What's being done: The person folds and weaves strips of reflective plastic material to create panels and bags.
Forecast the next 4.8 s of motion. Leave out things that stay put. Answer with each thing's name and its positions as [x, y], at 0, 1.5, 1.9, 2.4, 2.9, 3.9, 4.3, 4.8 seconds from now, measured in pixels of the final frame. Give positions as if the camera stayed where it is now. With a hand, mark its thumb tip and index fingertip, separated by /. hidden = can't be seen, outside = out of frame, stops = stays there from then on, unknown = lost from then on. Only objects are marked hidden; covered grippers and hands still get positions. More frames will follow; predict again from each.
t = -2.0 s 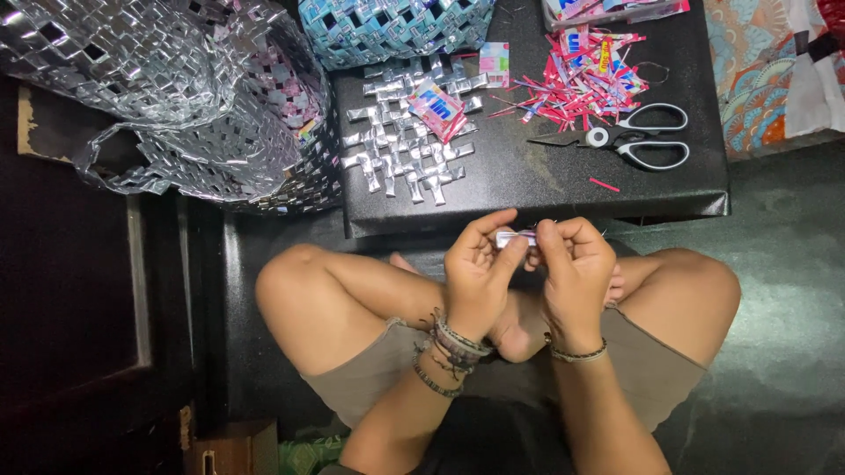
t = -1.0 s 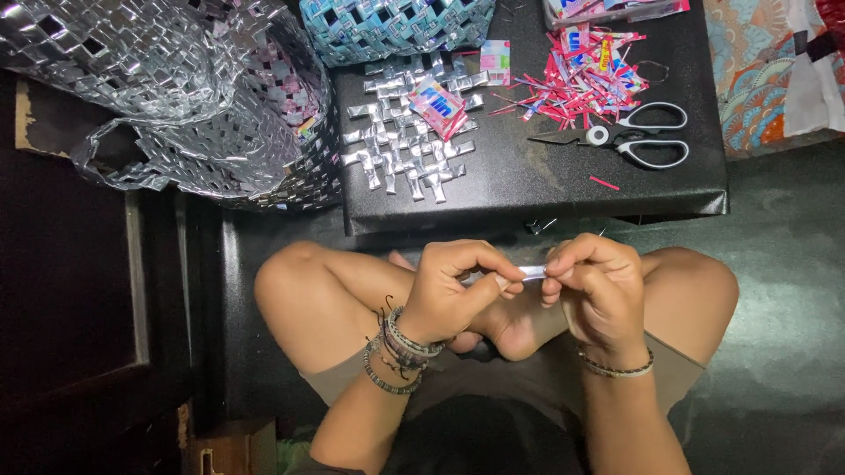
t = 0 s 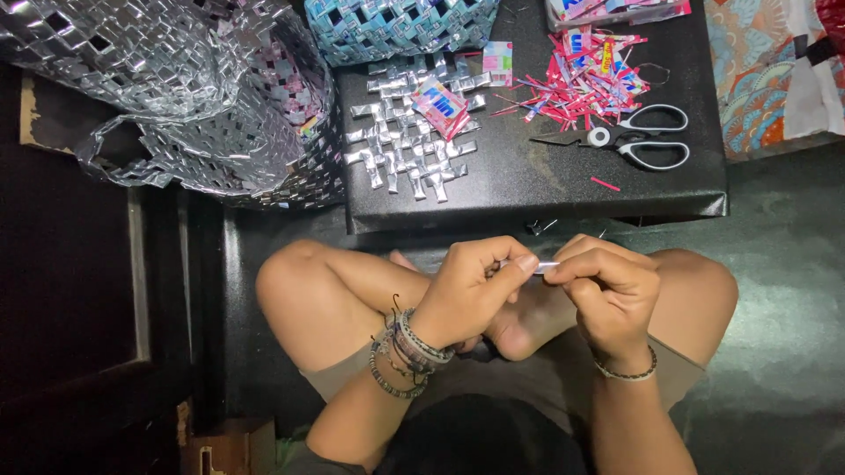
folded silver foil wrapper strip: [539, 267] [526, 243] [506, 246] [515, 233] [495, 229] [494, 243] [495, 256] [539, 268]
left hand: [528, 264]/[538, 276] [502, 238]/[508, 254] [481, 239]/[485, 249] [511, 249]/[516, 244] [492, 236]/[501, 243] [486, 243]/[482, 219] [476, 232]/[487, 232] [514, 250]/[507, 254]
right hand: [560, 270]/[549, 282] [556, 235]/[545, 246] [536, 252]/[527, 217] [533, 248]/[535, 219] [515, 249]/[505, 232] [503, 256]/[509, 262] [499, 286]/[515, 251] [548, 256]/[573, 257]

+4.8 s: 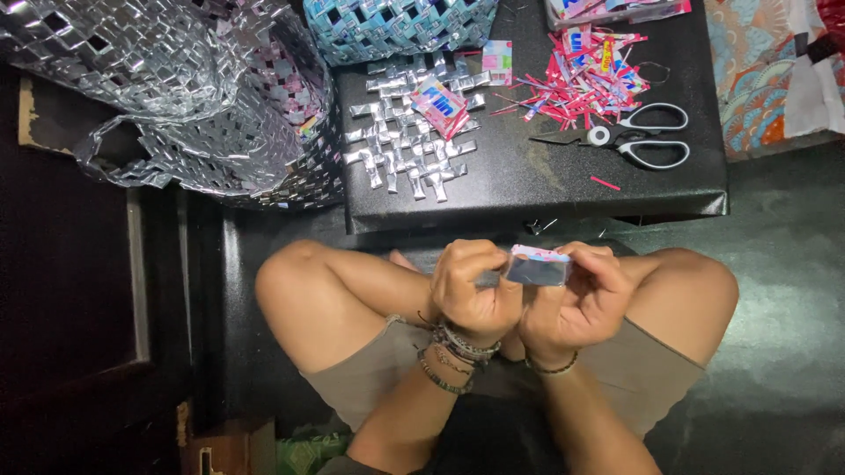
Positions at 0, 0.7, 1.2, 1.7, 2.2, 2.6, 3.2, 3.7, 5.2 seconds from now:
folded silver foil wrapper strip: [537, 267] [544, 278] [537, 306] [537, 324] [536, 278] [513, 259] [511, 238] [472, 220] [508, 256]
left hand: [511, 249]/[505, 252] [525, 276]/[534, 264] [516, 311]/[519, 298] [504, 331]/[502, 316] [502, 281]/[501, 279] [491, 271]/[491, 267] [499, 250]/[492, 244] [453, 230]/[449, 229] [510, 258]/[515, 239]
right hand: [547, 254]/[571, 256] [563, 270]/[571, 275] [550, 300]/[557, 302] [573, 342]/[584, 337] [572, 285]/[563, 287] [532, 277]/[532, 262] [532, 251]/[530, 245] [548, 235]/[542, 219] [527, 271]/[526, 249]

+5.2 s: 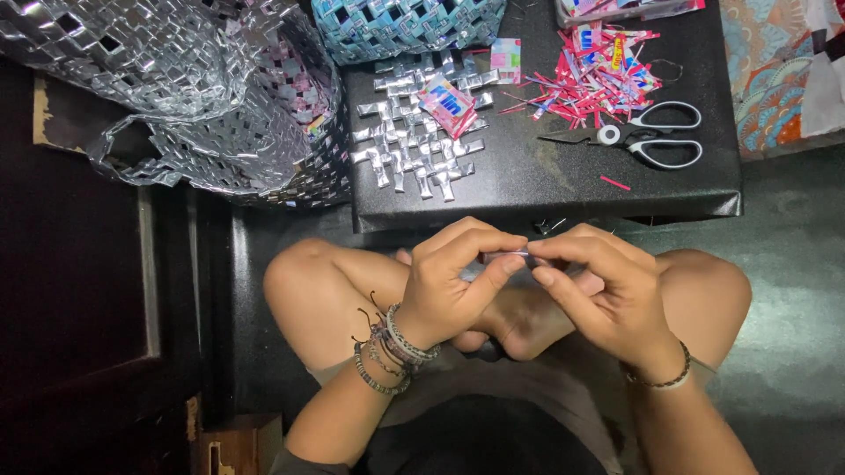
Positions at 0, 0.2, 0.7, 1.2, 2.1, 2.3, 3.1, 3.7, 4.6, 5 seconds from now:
folded silver foil wrapper strip: [518, 256] [517, 263] [521, 264] [512, 261] [512, 238] [516, 240] [510, 240] [516, 251] [516, 251] [522, 248]
left hand: [520, 258]/[525, 238] [524, 270]/[526, 244] [512, 266]/[515, 262] [501, 259]/[500, 263] [519, 241]/[519, 237] [505, 231]/[515, 242] [508, 247]/[508, 229] [499, 254]/[504, 252] [518, 261]/[517, 242] [514, 248]/[520, 242]
right hand: [537, 271]/[536, 249] [541, 267]/[542, 257] [530, 271]/[532, 270] [528, 265]/[527, 267] [530, 236]/[524, 243] [532, 233]/[529, 247] [526, 250]/[526, 233] [528, 264]/[528, 255] [527, 261]/[530, 250] [536, 257]/[535, 264]

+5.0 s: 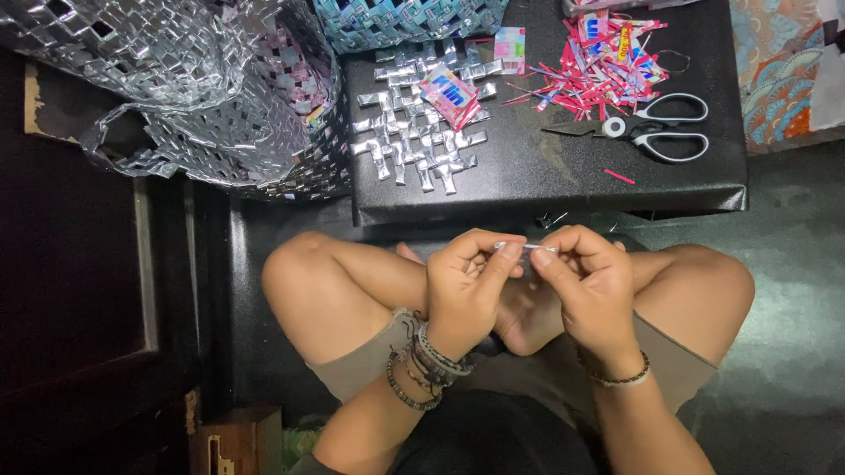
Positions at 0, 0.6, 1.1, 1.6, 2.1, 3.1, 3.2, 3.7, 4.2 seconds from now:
folded silver foil wrapper strip: [526, 247] [522, 241] [521, 241] [504, 216] [517, 233] [515, 245] stops
left hand: [517, 247]/[524, 241] [524, 245]/[525, 237] [506, 241]/[515, 241] [498, 228]/[496, 210] [510, 243]/[506, 220] [495, 242]/[514, 241] [496, 242]/[516, 241] [510, 246]/[518, 245] [509, 248]/[518, 245]
right hand: [539, 257]/[537, 263] [540, 246]/[541, 255] [541, 237]/[538, 248] [512, 251]/[528, 215] [534, 247]/[526, 221] [531, 247]/[523, 245] [530, 248]/[527, 245] [525, 250]/[536, 250] [522, 252]/[527, 252]

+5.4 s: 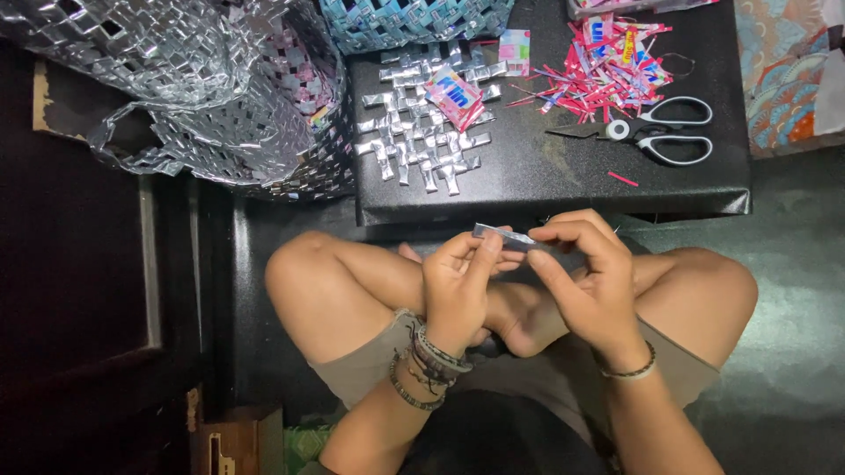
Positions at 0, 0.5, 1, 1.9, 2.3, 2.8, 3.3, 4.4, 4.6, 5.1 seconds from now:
folded silver foil wrapper strip: [508, 237] [508, 241] [507, 242] [521, 240] [507, 228] [526, 239] [521, 243] [525, 244] [529, 250] [530, 258]
left hand: [496, 239]/[506, 251] [514, 248]/[513, 252] [515, 237]/[515, 247] [502, 233]/[514, 241] [490, 237]/[498, 230] [522, 259]/[516, 233] [514, 248]/[519, 253] [520, 249]/[524, 262] [528, 254]/[527, 268] [532, 259]/[528, 275]
right hand: [526, 250]/[529, 237] [529, 249]/[528, 249] [530, 246]/[530, 246] [541, 236]/[538, 242] [552, 240]/[552, 217] [531, 255]/[540, 235] [525, 249]/[532, 246] [533, 251]/[536, 250] [535, 253]/[539, 253] [533, 266]/[539, 267]

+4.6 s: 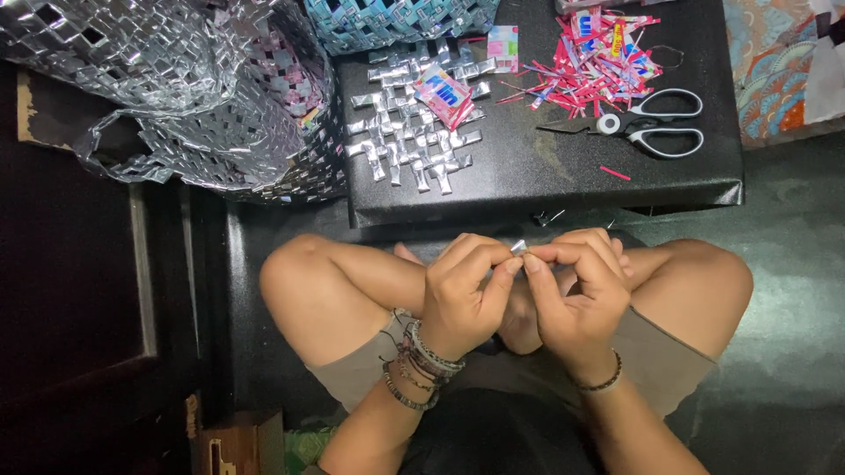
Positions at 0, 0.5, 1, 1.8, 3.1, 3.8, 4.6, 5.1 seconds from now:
left hand: [518, 252]/[518, 266] [522, 257]/[518, 273] [511, 257]/[513, 273] [520, 246]/[516, 258] [455, 216]/[485, 238] [518, 250]/[513, 234] [517, 253]/[518, 245] [511, 247]/[512, 253]
right hand: [525, 251]/[529, 251] [524, 263]/[530, 264] [529, 260]/[524, 264] [524, 259]/[523, 277] [526, 257]/[527, 274] [524, 244]/[530, 253] [540, 250]/[544, 241] [526, 249]/[524, 246]

